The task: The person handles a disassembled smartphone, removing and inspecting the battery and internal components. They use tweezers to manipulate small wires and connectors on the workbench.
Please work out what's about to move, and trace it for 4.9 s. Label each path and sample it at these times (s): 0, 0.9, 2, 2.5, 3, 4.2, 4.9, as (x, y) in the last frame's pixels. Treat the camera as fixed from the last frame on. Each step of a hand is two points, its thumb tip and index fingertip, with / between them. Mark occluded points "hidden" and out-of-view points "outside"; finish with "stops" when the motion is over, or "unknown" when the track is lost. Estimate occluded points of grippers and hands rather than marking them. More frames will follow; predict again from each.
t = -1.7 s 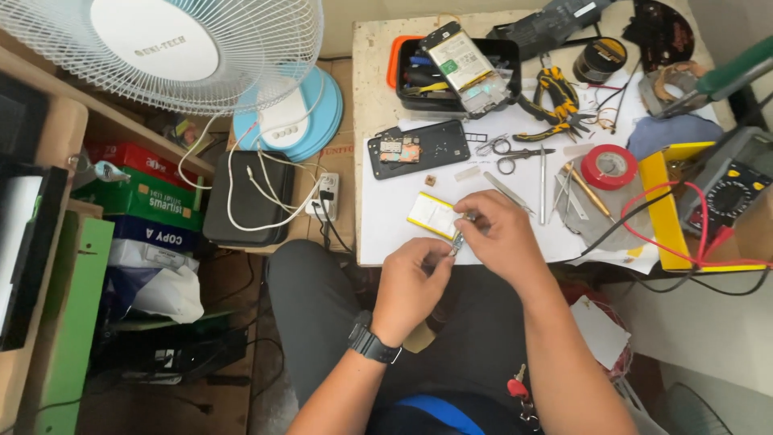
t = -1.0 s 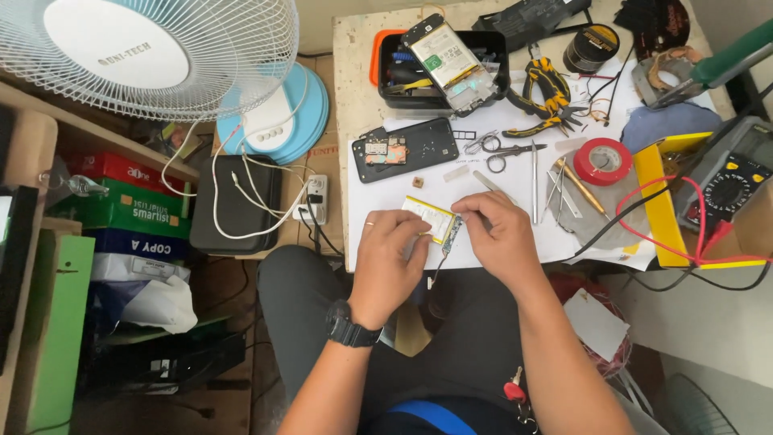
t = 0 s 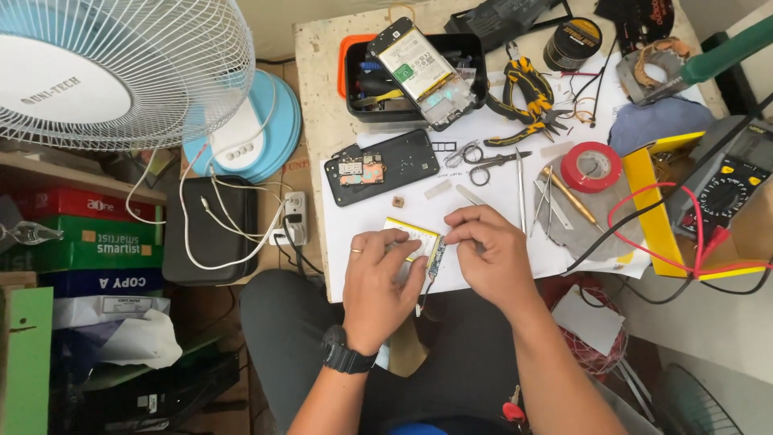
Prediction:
left hand: (421, 258)/(417, 244) (418, 267)/(433, 265) (416, 265)/(426, 254) (418, 260)/(421, 246) (419, 259)/(420, 249) (438, 305)/(432, 285) (438, 304)/(432, 285)

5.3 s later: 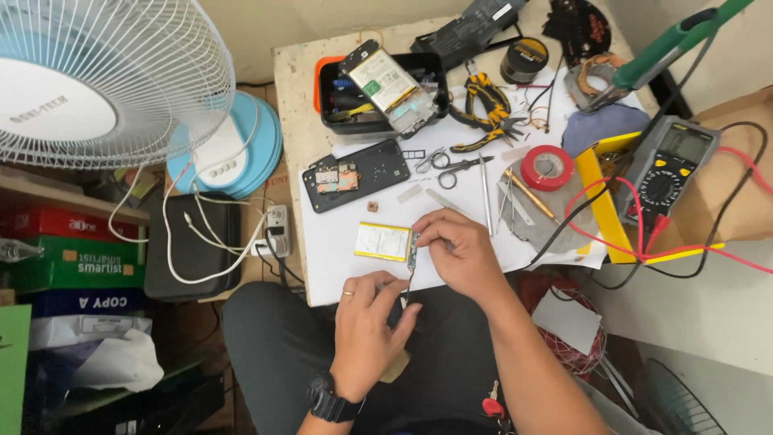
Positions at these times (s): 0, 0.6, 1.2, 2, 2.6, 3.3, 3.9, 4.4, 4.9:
yellow-edged silver battery with circuit board: (385, 242) (395, 246) (396, 252) outside outside outside stops
left hand: (414, 303)/(406, 283) (382, 268)/(401, 239) (395, 270)/(406, 232) outside outside (486, 93)/(499, 95) (498, 81)/(498, 95) (499, 89)/(497, 98) (510, 60)/(528, 51)
right hand: (440, 241)/(418, 248) (431, 233)/(418, 230) (435, 232)/(423, 227) (433, 227)/(422, 224) (439, 223)/(431, 219) (442, 226)/(430, 226) (446, 228)/(438, 232) (444, 227)/(436, 230) (444, 226)/(433, 228)

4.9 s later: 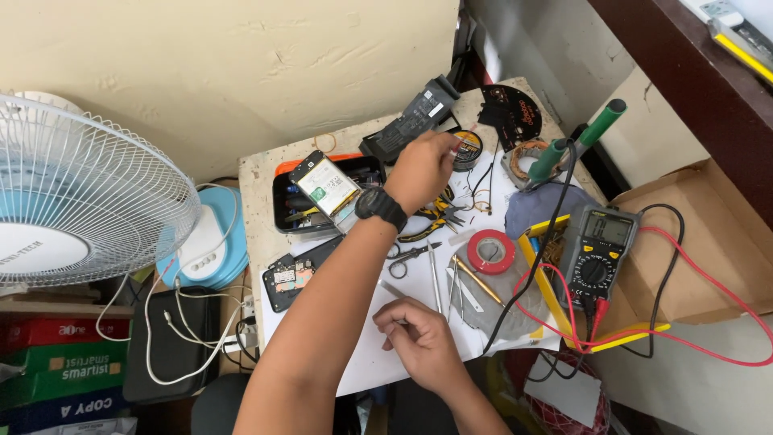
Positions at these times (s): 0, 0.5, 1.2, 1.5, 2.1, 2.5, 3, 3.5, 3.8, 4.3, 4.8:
red and white wire with connectors: hidden (447, 142) (451, 157) (434, 191) (378, 353) (374, 373) (373, 368) (384, 368) stops
left hand: (444, 155)/(460, 146) (451, 143)/(450, 139) (452, 163)/(461, 143) (425, 207)/(428, 208) (381, 341)/(383, 353) (377, 348)/(391, 337) (375, 354)/(387, 334) (384, 365)/(390, 337) (385, 366)/(390, 337) (384, 364)/(389, 335) (383, 360)/(386, 330)
right hand: (389, 324)/(377, 328) (388, 323)/(379, 328) (388, 323)/(376, 326) (388, 324)/(379, 326) (394, 323)/(392, 321) (400, 313)/(405, 297) (402, 314)/(398, 299) (399, 316)/(397, 303) (398, 317)/(397, 306) (397, 316)/(393, 301) (395, 318)/(394, 294)

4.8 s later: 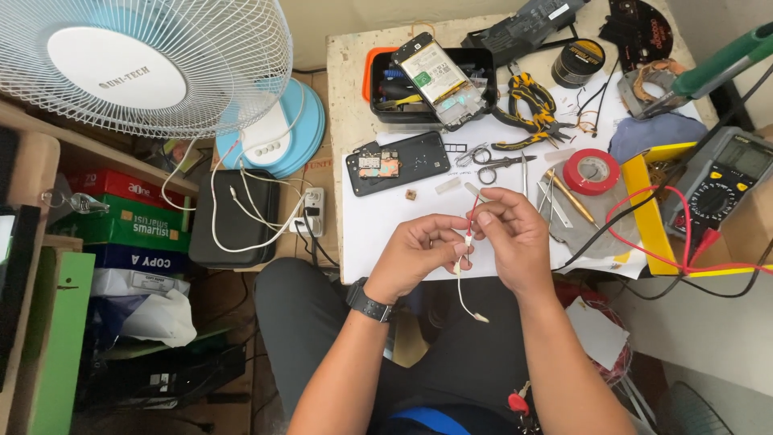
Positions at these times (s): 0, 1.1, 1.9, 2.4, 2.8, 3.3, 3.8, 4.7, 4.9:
red and white wire with connectors: (463, 255) (461, 251) (464, 247) (472, 233) (526, 110) (594, 64) hidden hidden hidden
left hand: (466, 251)/(469, 225) (464, 248)/(464, 230) (468, 246)/(472, 230) (471, 217)/(467, 213) (533, 117)/(522, 108) (592, 71)/(580, 80) (560, 86)/(573, 74) (580, 178)/(569, 148) (566, 185)/(570, 146)
right hand: (484, 215)/(486, 192) (469, 225)/(472, 205) (468, 226)/(465, 224) (501, 211)/(474, 201) (521, 205)/(481, 192) (522, 203)/(492, 201) (511, 204)/(480, 224) (503, 208)/(477, 230) (501, 209)/(475, 231)

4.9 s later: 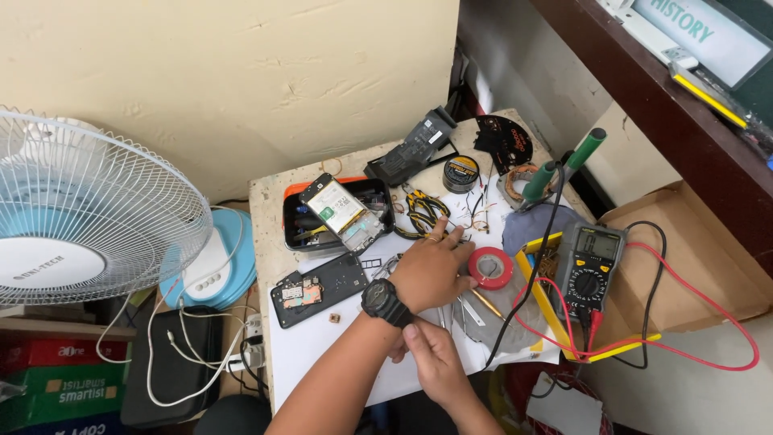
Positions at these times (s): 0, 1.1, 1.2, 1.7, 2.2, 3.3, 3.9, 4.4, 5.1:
tiny phone component: hidden hidden hidden hidden hidden hidden (412, 334) (373, 382) (350, 402)
left hand: (475, 282)/(473, 243) (402, 204)/(403, 210) (404, 202)/(401, 212) (397, 205)/(388, 199) (392, 201)/(394, 209) (399, 196)/(403, 203) (403, 323)/(412, 327) (363, 380)/(375, 374) (331, 394)/(342, 416)
right hand: (409, 325)/(393, 348) (409, 323)/(392, 347) (410, 324)/(392, 346) (414, 323)/(395, 346) (417, 322)/(396, 344) (412, 324)/(394, 347) (430, 336)/(435, 317) (386, 375)/(384, 372) (365, 389)/(361, 395)

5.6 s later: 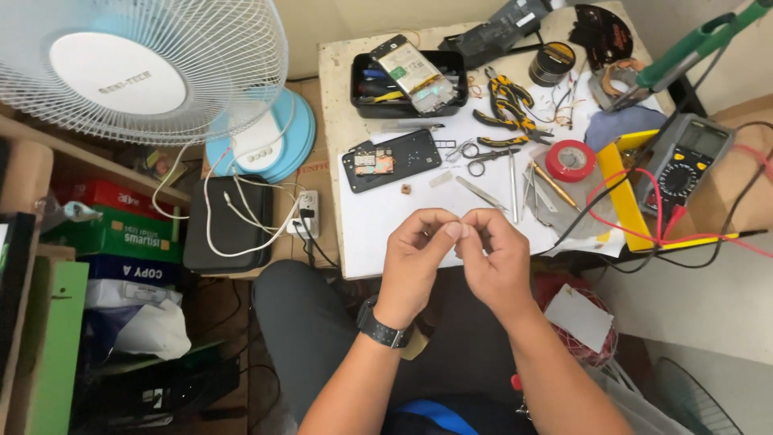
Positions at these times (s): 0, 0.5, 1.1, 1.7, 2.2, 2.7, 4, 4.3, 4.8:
silver metal tweezers: (481, 193) (481, 193) (473, 186) (507, 227) (504, 230) (501, 231) (495, 229) (505, 222) (495, 226)
tiny phone component: (461, 230) (449, 225) (447, 235) (451, 231) (452, 231) (452, 233) (450, 235) (454, 246) (445, 234)
left hand: (460, 224)/(461, 218) (441, 219)/(444, 219) (442, 231)/(447, 229) (447, 231)/(452, 232) (448, 236)/(452, 234) (449, 237)/(452, 235) (447, 240)/(451, 241) (454, 247)/(457, 249) (442, 238)/(445, 243)
right hand: (467, 223)/(461, 233) (521, 198)/(512, 189) (489, 201)/(484, 184) (495, 225)/(501, 218) (491, 230)/(496, 224) (490, 230)/(496, 224) (493, 228)/(497, 222) (501, 222)/(501, 221) (491, 225)/(491, 220)

